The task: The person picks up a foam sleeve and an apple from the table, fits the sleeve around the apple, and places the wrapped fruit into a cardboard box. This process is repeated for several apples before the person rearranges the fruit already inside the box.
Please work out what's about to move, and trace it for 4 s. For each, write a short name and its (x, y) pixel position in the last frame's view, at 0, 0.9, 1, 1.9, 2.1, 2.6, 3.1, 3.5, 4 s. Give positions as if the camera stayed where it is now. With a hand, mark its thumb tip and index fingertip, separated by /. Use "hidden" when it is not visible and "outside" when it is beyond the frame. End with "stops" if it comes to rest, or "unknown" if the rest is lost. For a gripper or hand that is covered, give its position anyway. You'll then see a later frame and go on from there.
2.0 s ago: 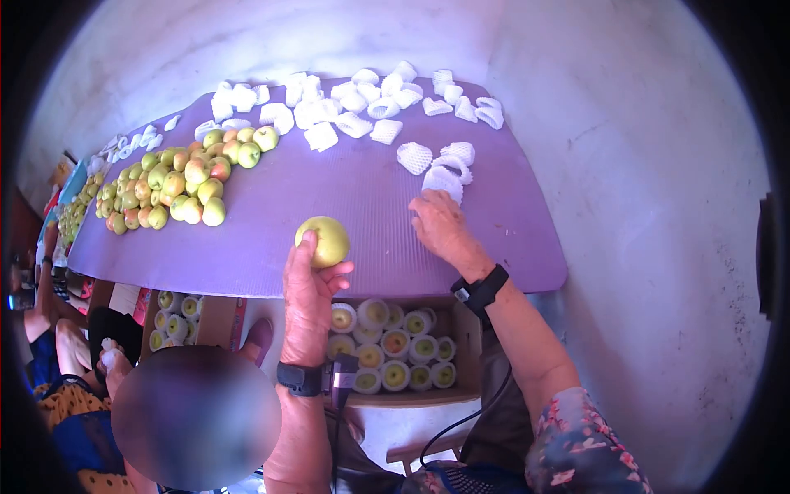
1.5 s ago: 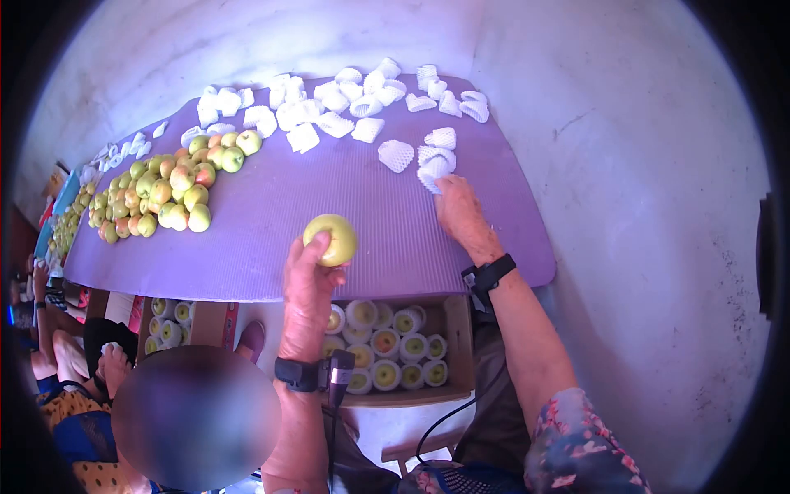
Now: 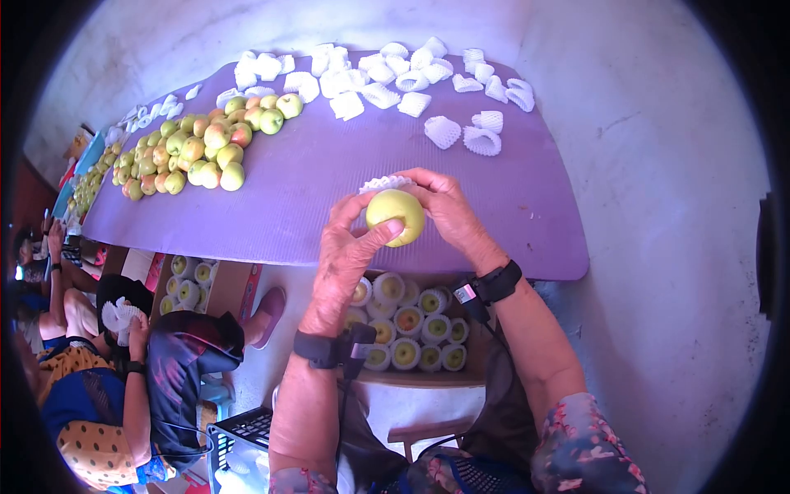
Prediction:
yellow-green apple: (395, 217) (381, 221) (380, 218) (379, 215) (388, 217) (387, 216) (379, 242) (382, 242) (364, 233)
white foam net sleeve: (385, 188) (382, 211) (381, 214) (379, 215) (385, 217) (386, 216) (380, 244) (383, 243) (362, 234)
left hand: (398, 223)/(383, 198) (390, 223)/(366, 201) (383, 219)/(365, 200) (377, 211)/(364, 207) (360, 207)/(359, 204) (358, 223)/(358, 201) (351, 220)/(350, 216) (359, 218)/(348, 213) (360, 222)/(352, 207)
right hand: (401, 187)/(390, 181) (409, 210)/(411, 205) (406, 217)/(408, 211) (383, 231)/(386, 189) (393, 226)/(387, 188) (391, 222)/(390, 182) (385, 252)/(369, 202) (389, 249)/(370, 201) (378, 251)/(374, 176)

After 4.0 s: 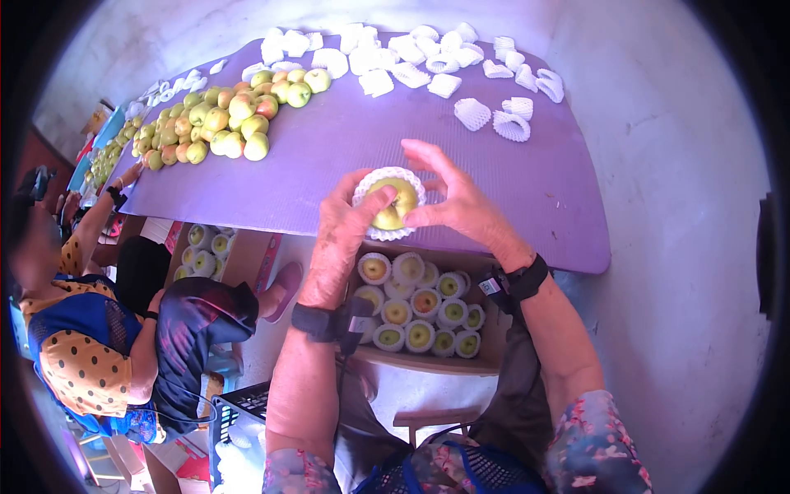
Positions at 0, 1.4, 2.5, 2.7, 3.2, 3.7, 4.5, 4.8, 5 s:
yellow-green apple: (391, 203) (398, 325) (369, 306) (361, 299) stops
white foam net sleeve: (390, 203) (395, 328) (367, 307) (360, 301) stops
left hand: (389, 190)/(380, 177) (309, 181)/(316, 180) (329, 188)/(329, 187) (332, 193)/(330, 191) (345, 205)/(340, 201) (356, 216)/(349, 209) (364, 223)/(357, 214) stops
right hand: (405, 221)/(404, 147) (406, 344)/(393, 308) (376, 320)/(369, 292) (366, 313)/(361, 285) (366, 310)/(356, 285) (366, 304)/(357, 279) (364, 310)/(353, 279) (365, 311)/(351, 281) (365, 321)/(347, 306)

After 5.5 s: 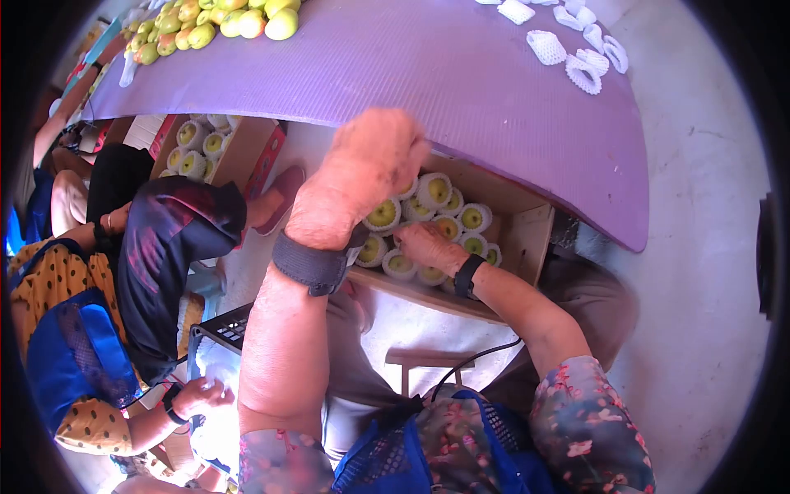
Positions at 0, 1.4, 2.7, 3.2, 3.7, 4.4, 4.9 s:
yellow-green apple: (383, 214) (388, 208) (389, 205) (403, 212) (435, 227) hidden hidden
white foam net sleeve: (383, 216) (387, 207) (388, 205) (402, 212) (435, 229) hidden hidden
white foam net sleeve: (547, 47) (547, 47) (547, 47) (547, 47) (547, 47) (546, 44) (527, 32)
left hand: (419, 148)/(406, 146) (397, 254)/(402, 221) (402, 239)/(406, 220) (468, 237)/(451, 229) (469, 98)/(475, 103) (490, 143)/(486, 135) (487, 127)/(486, 120)
right hand: (407, 245)/(402, 242) (403, 195)/(396, 187) (404, 208)/(398, 196) (415, 214)/(408, 211) (476, 211)/(460, 199) (566, 77)/(546, 49) (550, 51)/(543, 35)

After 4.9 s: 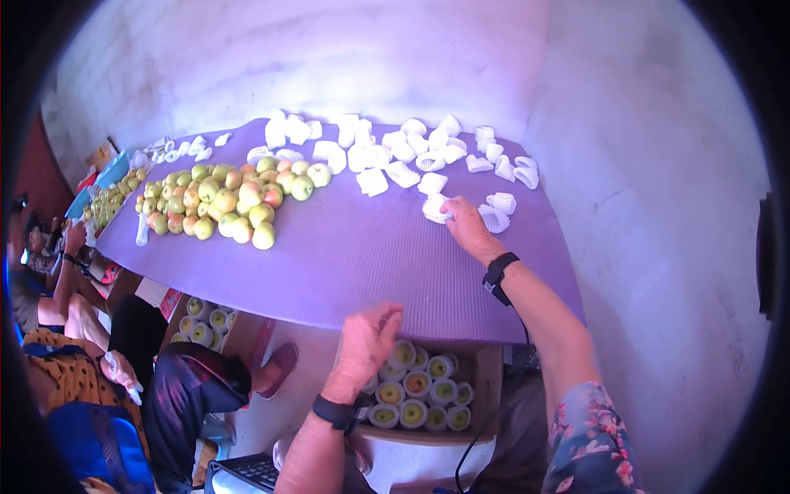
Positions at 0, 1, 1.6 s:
white foam net sleeve: (437, 207) (414, 291) (406, 303)
left hand: (397, 317)/(397, 310) (407, 296)/(398, 280) (387, 292)/(384, 288)
right hand: (452, 221)/(444, 211) (421, 286)/(424, 280) (414, 304)/(415, 286)

